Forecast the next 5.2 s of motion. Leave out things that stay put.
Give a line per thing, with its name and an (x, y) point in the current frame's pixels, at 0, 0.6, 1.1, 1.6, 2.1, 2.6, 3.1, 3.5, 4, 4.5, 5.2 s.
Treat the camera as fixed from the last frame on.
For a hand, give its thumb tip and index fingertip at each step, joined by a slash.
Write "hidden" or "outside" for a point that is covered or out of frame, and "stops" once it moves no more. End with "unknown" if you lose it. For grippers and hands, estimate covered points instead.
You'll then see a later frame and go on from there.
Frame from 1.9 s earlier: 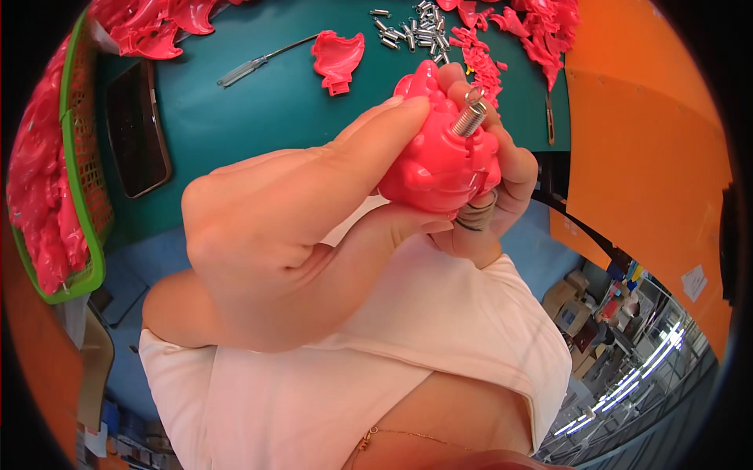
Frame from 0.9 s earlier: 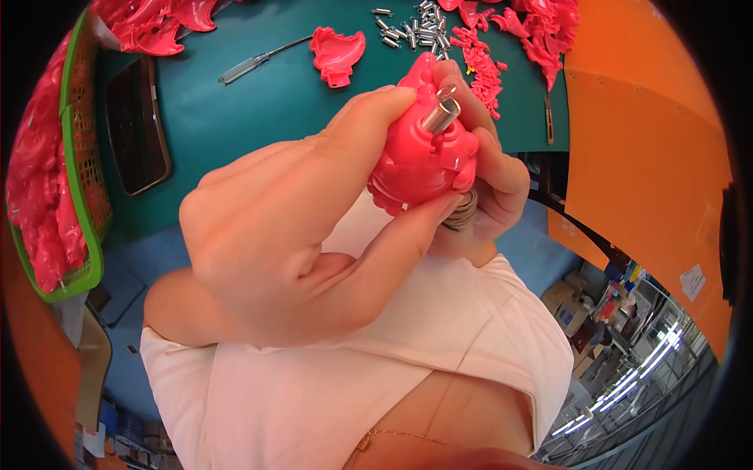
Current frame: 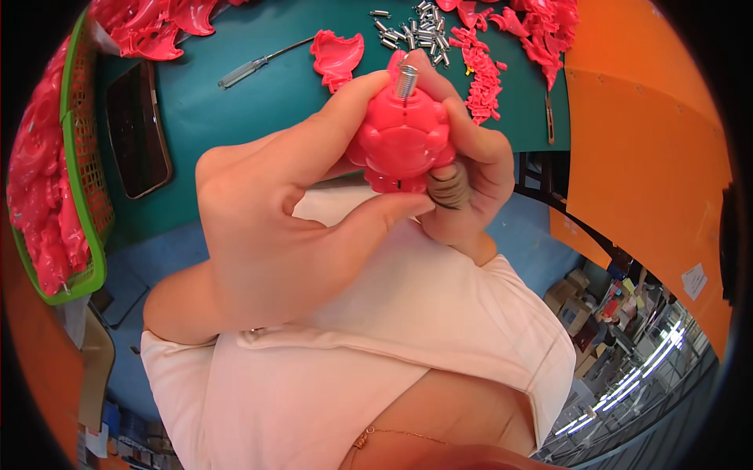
assembled pink plastic toy with spring: (402, 135) (380, 80) (327, 95) (344, 124) (317, 137) (318, 126) (327, 123) (324, 124) (328, 139) (300, 126) (301, 138)
left hand: (397, 193)/(384, 68) (378, 127)/(365, 51) (352, 130)/(330, 61) (359, 155)/(329, 37) (305, 164)/(302, 106) (315, 155)/(307, 99) (317, 158)/(303, 104) (310, 158)/(294, 102) (339, 181)/(290, 81) (318, 162)/(291, 91) (302, 142)/(308, 110)
right hand: (440, 172)/(451, 102) (470, 141)/(398, 33) (398, 116)/(356, 58) (365, 128)/(337, 77) (312, 168)/(311, 109) (313, 151)/(316, 100) (368, 102)/(327, 79) (366, 109)/(329, 79) (371, 97)/(315, 86) (313, 130)/(306, 96) (313, 152)/(308, 128)

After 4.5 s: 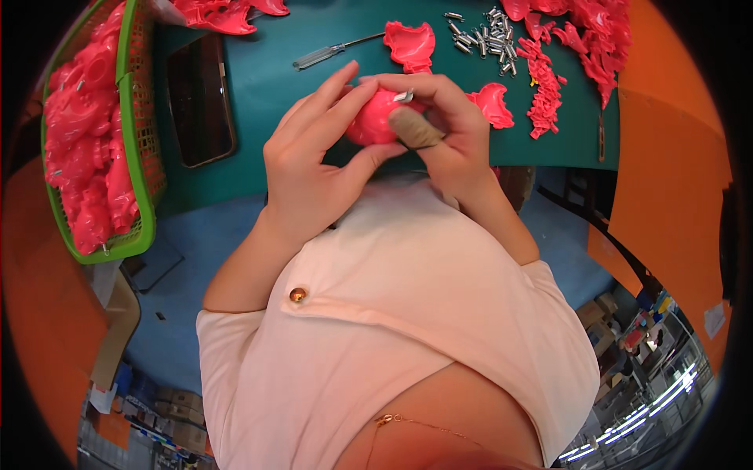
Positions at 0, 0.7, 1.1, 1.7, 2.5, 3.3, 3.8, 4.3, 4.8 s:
pink pointed toy shell half: (409, 46) (409, 46) (409, 46) (409, 46) (390, 114) (418, 141) (424, 139) (398, 115) (399, 117)
small metal spring: hidden hidden hidden hidden hidden (434, 109) (412, 89) (390, 71) (391, 75)
left hand: (391, 154)/(374, 82) (376, 133)/(386, 102) (379, 128)/(383, 96) (52, 191)/(47, 201) (371, 73)/(402, 79) (422, 120)/(430, 120) (415, 111)/(430, 115) (385, 90)/(407, 84) (395, 95)/(407, 90)
right hand: (392, 123)/(386, 89) (386, 144)/(384, 120) (405, 131)/(401, 107) (494, 95)/(484, 67) (469, 55)/(477, 45) (441, 104)/(439, 103) (421, 102)/(411, 87) (521, 61)/(526, 47) (521, 68)/(522, 60)

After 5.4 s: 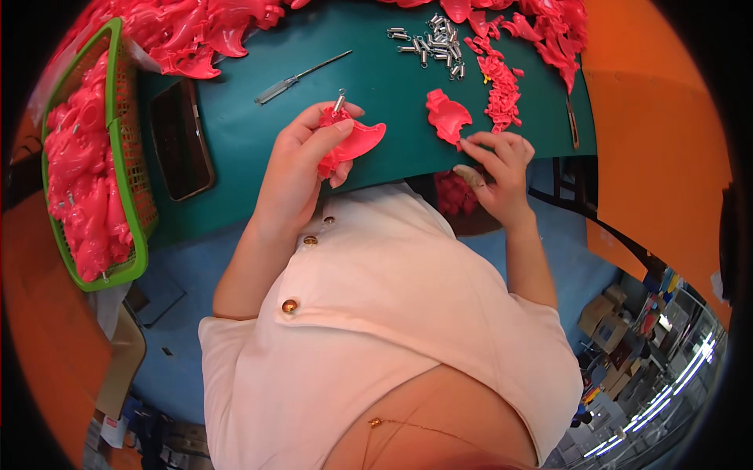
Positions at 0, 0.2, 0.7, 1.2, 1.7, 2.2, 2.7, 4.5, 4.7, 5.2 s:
pink pointed toy shell half: (349, 140) (363, 145) (366, 140) (363, 138) (359, 134) (338, 118) (338, 123) (375, 86) (377, 80) (374, 97)
pink matching toy shell half: hidden hidden hidden hidden (459, 5) (459, 5) (457, 5) (357, 119) (359, 115) (361, 127)
small metal spring: (339, 103) (353, 106) (370, 107) (367, 103) (359, 104) (312, 81) (319, 84) (359, 75) (362, 69) (347, 84)
tiny pink plastic pin: (459, 146) (455, 167) (382, 121) (380, 114) hidden hidden hidden hidden hidden hidden
left hand: (347, 120)/(359, 114) (362, 127)/(371, 119) (378, 139)/(380, 119) (377, 129)/(377, 118) (370, 119)/(368, 116) (316, 86)/(335, 90) (320, 89)/(351, 95) (333, 90)/(367, 73) (336, 86)/(369, 69) (345, 102)/(360, 80)
right hand: (463, 165)/(466, 145) (458, 175)/(461, 163) (390, 138)/(390, 121) (388, 129)/(387, 113) (388, 130)/(385, 116) (464, 3)/outside (459, 21)/(455, 5) (380, 131)/(382, 101) (381, 124)/(381, 97) (401, 141)/(405, 110)

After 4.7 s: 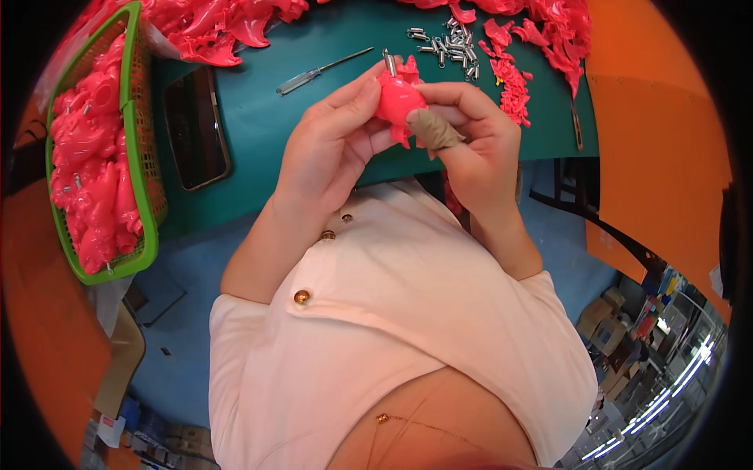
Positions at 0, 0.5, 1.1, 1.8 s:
pink pointed toy shell half: (406, 75) (398, 93) (371, 101) (382, 92)
small pink toy shell piece: (469, 93) (469, 93) (443, 136) (452, 112)
pink matching toy shell half: (398, 105) (392, 118) (362, 115) (371, 110)
small metal spring: (389, 65) (372, 78) (342, 80) (349, 70)
left hand: (366, 78)/(394, 66) (372, 95)/(383, 76) (332, 97)/(362, 91) (338, 91)/(368, 86)
right hand: (410, 117)/(410, 92) (423, 136)/(429, 106) (448, 134)/(441, 110) (455, 151)/(456, 91)

